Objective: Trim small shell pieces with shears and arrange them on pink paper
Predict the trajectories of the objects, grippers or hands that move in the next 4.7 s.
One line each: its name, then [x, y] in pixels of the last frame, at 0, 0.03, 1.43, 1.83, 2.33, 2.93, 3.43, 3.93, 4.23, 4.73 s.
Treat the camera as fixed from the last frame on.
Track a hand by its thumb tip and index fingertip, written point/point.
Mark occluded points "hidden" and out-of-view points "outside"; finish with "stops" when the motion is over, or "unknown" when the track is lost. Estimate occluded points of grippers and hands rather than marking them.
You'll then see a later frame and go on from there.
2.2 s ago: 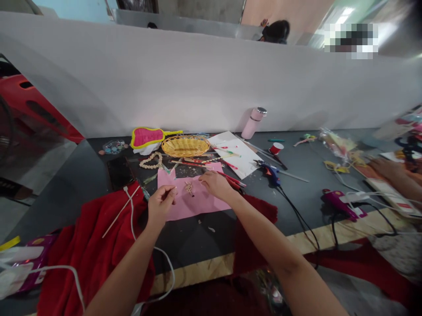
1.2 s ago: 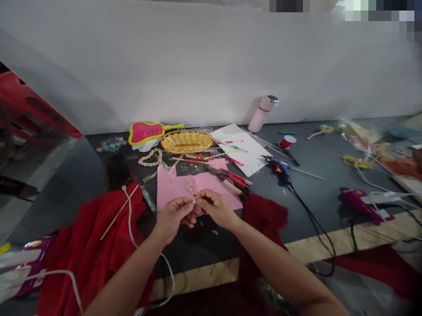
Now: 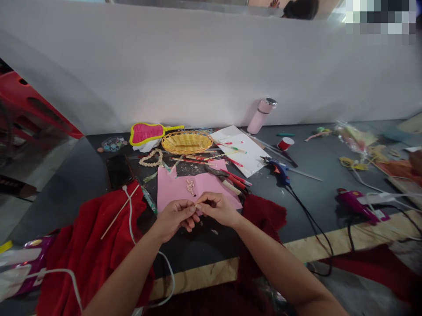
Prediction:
thin pale sliver: [194, 205] [194, 205] [175, 186] [174, 188] [184, 194] [192, 201] stops
small cream shell piece: hidden hidden hidden hidden [200, 197] [194, 201] stops
left hand: [197, 208]/[198, 211] [197, 208]/[198, 211] [175, 190]/[176, 189] [176, 191]/[177, 192] [186, 196]/[187, 200] [196, 203]/[197, 206] [197, 208]/[196, 213] [196, 205]/[198, 208] stops
right hand: [198, 206]/[196, 206] [198, 205]/[196, 206] [199, 189]/[197, 190] [191, 193]/[194, 192] [203, 194]/[200, 196] [201, 202]/[197, 202] [198, 206]/[194, 206] stops

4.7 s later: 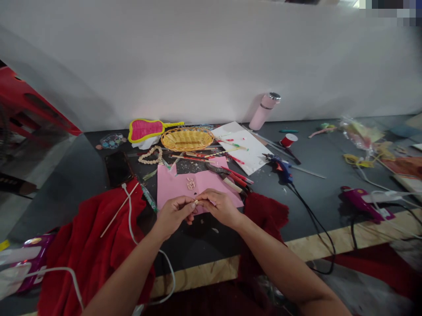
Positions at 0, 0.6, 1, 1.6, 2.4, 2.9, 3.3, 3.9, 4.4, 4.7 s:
metal shears with pale handles: [224, 176] [224, 176] [224, 176] [224, 176] [224, 176] [232, 174] [242, 164] [201, 192] stops
thin pale sliver: [194, 202] [195, 203] [195, 203] [195, 203] [178, 186] [177, 187] [180, 188] stops
left hand: [197, 203]/[198, 207] [198, 205]/[199, 207] [198, 205]/[198, 208] [197, 205]/[199, 208] [178, 189]/[181, 193] [179, 189]/[181, 190] [181, 191]/[184, 192] [182, 192]/[185, 193] [185, 194]/[188, 198] [184, 194]/[187, 199]
right hand: [198, 202]/[194, 202] [199, 202]/[195, 202] [200, 201]/[195, 203] [200, 201]/[196, 202] [222, 179]/[221, 179] [234, 177]/[234, 179] [233, 178]/[232, 174] [221, 205]/[207, 194] [219, 204]/[206, 195] [215, 203]/[206, 185]

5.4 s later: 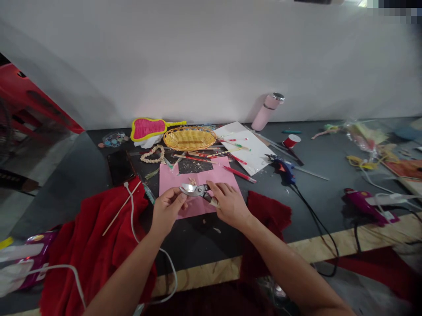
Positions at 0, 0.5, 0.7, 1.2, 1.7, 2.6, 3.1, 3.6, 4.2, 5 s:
right hand: [216, 199]/[207, 183] [219, 204]/[207, 185] [219, 203]/[209, 196] [216, 206]/[205, 186] [213, 202]/[206, 186] [219, 205]/[209, 198] [215, 205]/[204, 187] [213, 200]/[207, 192] [218, 205]/[208, 195] [216, 206]/[205, 188]

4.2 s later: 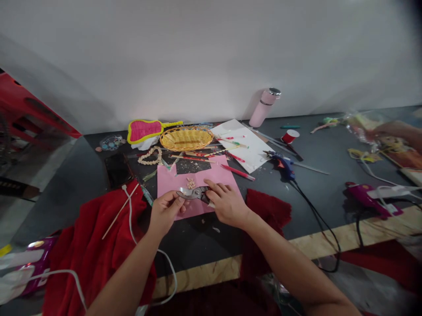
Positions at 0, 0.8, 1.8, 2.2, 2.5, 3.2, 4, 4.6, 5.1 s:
right hand: [216, 204]/[205, 195] [214, 205]/[202, 188] [214, 204]/[205, 196] [213, 206]/[201, 186] [216, 207]/[202, 187] [215, 204]/[207, 197] [213, 205]/[202, 186] [214, 205]/[203, 186] [216, 203]/[207, 195]

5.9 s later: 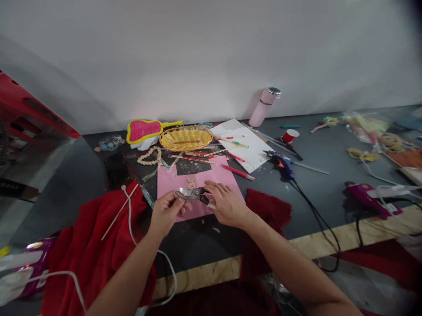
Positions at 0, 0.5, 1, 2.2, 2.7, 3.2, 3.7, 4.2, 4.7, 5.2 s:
right hand: [210, 203]/[203, 188] [213, 206]/[202, 188] [209, 202]/[206, 195] [214, 207]/[200, 186] [209, 203]/[204, 194] [215, 206]/[206, 198] [216, 207]/[202, 187] [211, 202]/[203, 187] [213, 205]/[206, 197] [214, 207]/[204, 196]

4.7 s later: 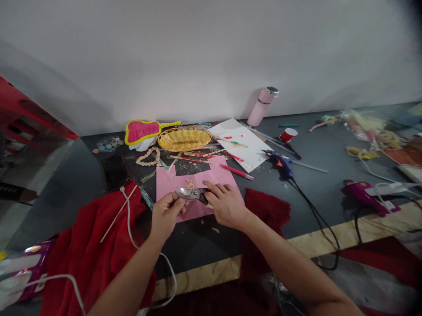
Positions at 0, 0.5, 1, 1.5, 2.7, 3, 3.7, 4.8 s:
metal shears with pale handles: [199, 194] [198, 194] [198, 194] [198, 193] [197, 196] [196, 195] [225, 177] [224, 184]
thin pale sliver: [179, 196] [176, 196] [177, 196] [177, 198] [178, 197] [176, 197] [185, 194] [193, 202]
left hand: [184, 199]/[185, 203] [183, 199]/[184, 202] [182, 199]/[183, 202] [184, 199]/[185, 203] [186, 201]/[184, 204] [185, 201]/[183, 203] [187, 198]/[186, 197] [186, 208]/[191, 211]
right hand: [212, 205]/[204, 197] [212, 207]/[203, 197] [211, 205]/[203, 198] [212, 205]/[203, 194] [210, 207]/[200, 187] [209, 207]/[199, 185] [220, 185]/[222, 173] [200, 208]/[198, 209]

